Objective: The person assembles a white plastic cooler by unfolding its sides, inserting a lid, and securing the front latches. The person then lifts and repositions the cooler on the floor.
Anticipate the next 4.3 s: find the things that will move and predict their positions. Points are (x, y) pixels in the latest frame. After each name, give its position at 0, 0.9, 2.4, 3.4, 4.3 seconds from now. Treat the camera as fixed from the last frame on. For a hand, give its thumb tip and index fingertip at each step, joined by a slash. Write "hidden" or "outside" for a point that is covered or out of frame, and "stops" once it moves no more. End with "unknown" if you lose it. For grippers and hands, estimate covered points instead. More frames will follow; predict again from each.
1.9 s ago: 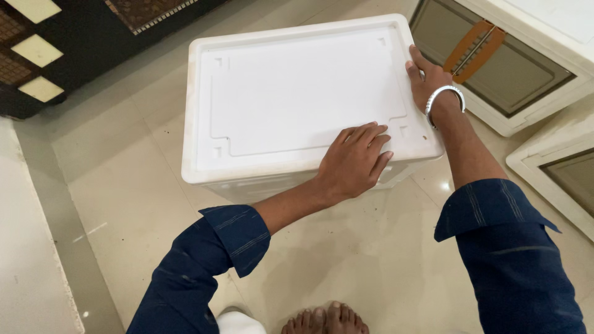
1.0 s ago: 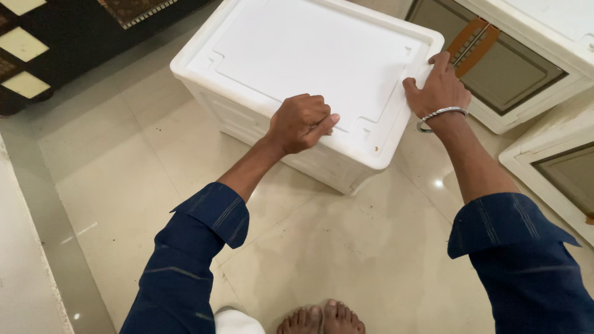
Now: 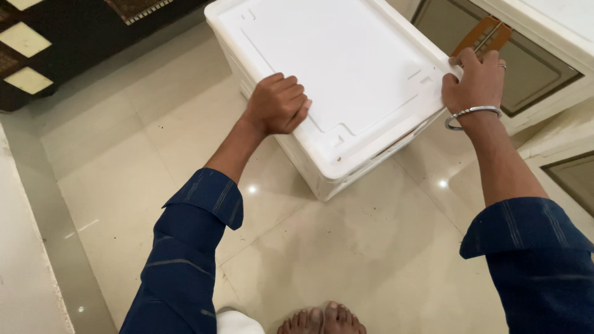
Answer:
white plastic storage box with orange door handles: (329, 70) (326, 63) (324, 78) (294, 71) (324, 71)
left hand: (307, 99)/(292, 110) (383, 134)/(369, 130) (250, 81)/(238, 105) (284, 100)/(273, 116) (314, 101)/(301, 117)
right hand: (455, 80)/(456, 66) (420, 87)/(432, 87) (373, 115)/(378, 99) (289, 132)/(309, 119) (314, 133)/(334, 119)

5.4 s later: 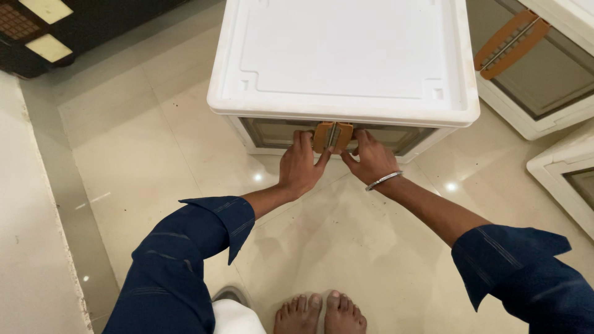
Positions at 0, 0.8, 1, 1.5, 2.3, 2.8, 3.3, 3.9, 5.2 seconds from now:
left hand: (328, 148)/(311, 140) (325, 162)/(314, 166) (323, 168)/(312, 168) (318, 177)/(309, 173) (333, 147)/(322, 149) (321, 139)/(315, 144) (325, 140)/(316, 139) (322, 138)/(316, 140) (315, 137)/(319, 143)
right hand: (340, 153)/(353, 137) (338, 167)/(347, 164) (341, 172)/(350, 171) (355, 188)/(359, 188) (350, 184)/(355, 182) (349, 181)/(352, 179) (338, 161)/(344, 163) (342, 151)/(356, 154) (348, 147)/(352, 148)

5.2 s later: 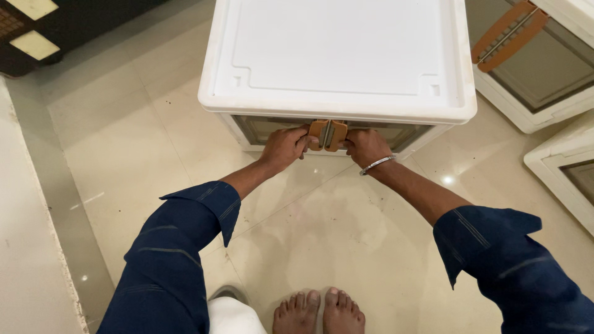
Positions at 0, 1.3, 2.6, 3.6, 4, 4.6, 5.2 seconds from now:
white plastic storage box with orange door handles: (338, 56) (335, 59) (335, 54) (334, 40) (332, 41) (333, 38) outside
left hand: (308, 135)/(313, 142) (310, 142)/(306, 146) (265, 153)/(233, 148) (265, 147)/(229, 128) (260, 122)/(200, 91) (265, 121)/(246, 98) (283, 81)/(263, 62)
right hand: (342, 145)/(346, 146) (340, 150)/(346, 147) (394, 156)/(430, 159) (432, 99)/(430, 105) (386, 106)/(405, 84) (359, 124)/(376, 82) (360, 75)/(380, 15)

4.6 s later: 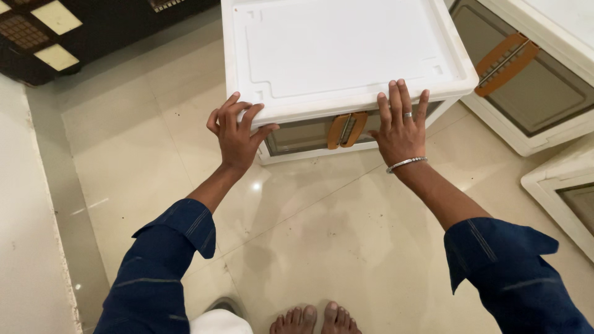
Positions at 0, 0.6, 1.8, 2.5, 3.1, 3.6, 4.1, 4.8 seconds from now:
white plastic storage box with orange door handles: (343, 56) (339, 22) outside outside (317, 4) (315, 4) (315, 14) outside
left hand: (278, 128)/(261, 107) (296, 93)/(279, 75) (302, 59)/(289, 41) (280, 62)/(274, 49) (222, 31)/(219, 41) (221, 21)/(217, 41) (225, 28)/(214, 52) outside
right hand: (364, 134)/(381, 95) (366, 90)/(385, 37) (365, 58)/(388, 4) (367, 42)/(377, 19) (410, 24)/(431, 38) (414, 16)/(413, 42) (400, 30)/(413, 47) outside/(461, 28)

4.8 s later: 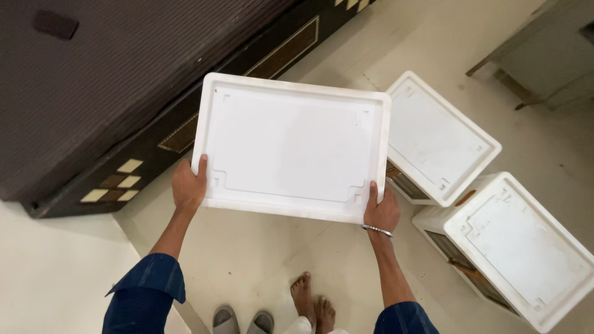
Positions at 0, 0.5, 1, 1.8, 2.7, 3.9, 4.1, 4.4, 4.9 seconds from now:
white plastic storage box with orange door handles: (291, 148) (375, 123) (430, 115) (441, 111) (437, 113) (439, 128) stops
left hand: (205, 157)/(196, 173) (293, 111)/(276, 121) (360, 82)/(343, 88) (377, 69)/(361, 73) (374, 76)/(360, 78) (458, 86)/(460, 78) (520, 117)/(521, 109) outside outside
right hand: (373, 183)/(379, 194) (446, 187)/(444, 202) (486, 177)/(480, 197) (483, 167)/(478, 185) (478, 168)/(475, 184) (551, 170)/(548, 164) outside outside outside

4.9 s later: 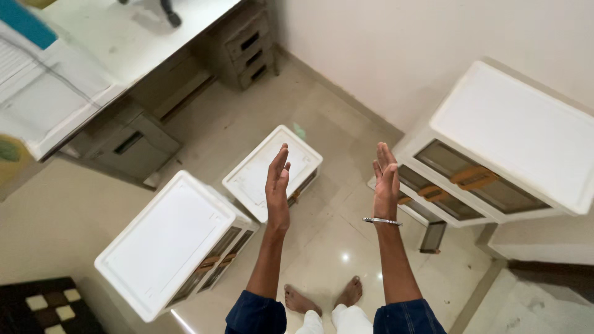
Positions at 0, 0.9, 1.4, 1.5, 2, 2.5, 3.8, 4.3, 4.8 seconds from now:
white plastic storage box with orange door handles: (515, 144) (515, 144) (515, 144) (515, 144) (515, 144) (472, 89) (454, 109) (455, 80) (438, 87)
left hand: (284, 170)/(284, 147) (386, 140)/(384, 119) (396, 117)/(393, 102) (400, 114)/(397, 101) (402, 103)/(395, 94) (388, 108)/(383, 102) (367, 103)/(357, 115) (347, 91)/(339, 106) (328, 105)/(318, 119)
right hand: (396, 166)/(386, 143) (472, 145)/(456, 134) (489, 128)/(474, 123) (492, 124)/(477, 120) (500, 118)/(487, 120) (495, 141)/(500, 144) (490, 156)/(478, 172) (490, 126)/(480, 143) (478, 122)/(471, 141)

